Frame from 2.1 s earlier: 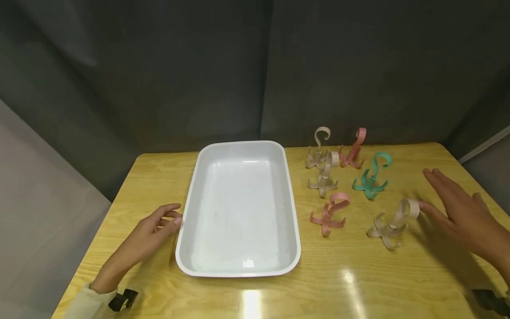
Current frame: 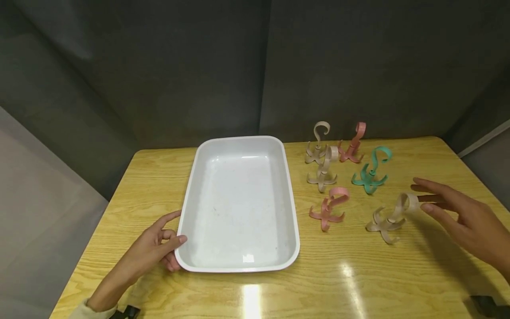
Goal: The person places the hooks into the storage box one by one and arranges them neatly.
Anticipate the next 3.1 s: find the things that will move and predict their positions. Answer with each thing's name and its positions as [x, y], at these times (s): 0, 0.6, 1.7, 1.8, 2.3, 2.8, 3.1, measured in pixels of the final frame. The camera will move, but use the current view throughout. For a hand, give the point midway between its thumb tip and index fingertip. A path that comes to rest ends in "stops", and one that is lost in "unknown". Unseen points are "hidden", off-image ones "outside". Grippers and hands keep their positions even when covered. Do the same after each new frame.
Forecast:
beige plastic four-prong hook: [391, 220] [391, 219] [392, 199] [391, 195] [386, 176] [371, 156] [351, 147]
right hand: [418, 189] [407, 200] [413, 176] [413, 171] [408, 150] [388, 131] [366, 124]

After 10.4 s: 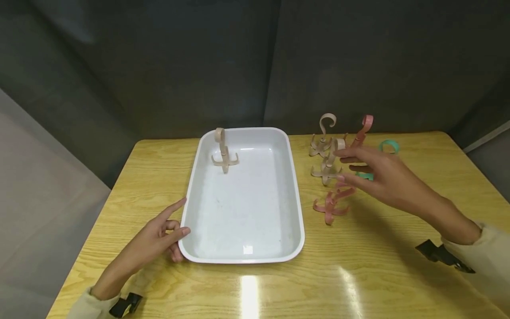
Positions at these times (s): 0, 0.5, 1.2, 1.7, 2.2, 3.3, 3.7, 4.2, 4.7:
pink plastic four-prong hook: [332, 202] [332, 202] [333, 202] [333, 201] [332, 199] [333, 184] [331, 175] [327, 160] [312, 148]
right hand: [341, 167] [345, 179] [347, 185] [347, 184] [347, 182] [347, 164] [345, 153] [338, 137] [324, 123]

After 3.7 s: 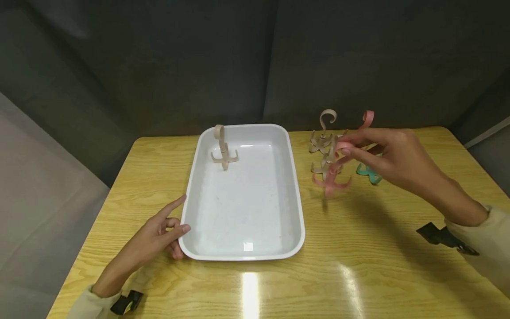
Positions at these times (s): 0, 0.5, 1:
pink plastic four-prong hook: [332, 171] [328, 156] [313, 145]
right hand: [346, 149] [339, 133] [324, 119]

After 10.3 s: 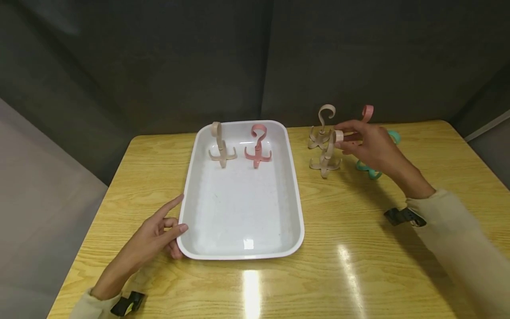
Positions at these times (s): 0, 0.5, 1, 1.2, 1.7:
beige plastic four-prong hook: [328, 155] [326, 152] [323, 147] [321, 144] hidden
right hand: [340, 136] [340, 135] [338, 128] [336, 126] unknown

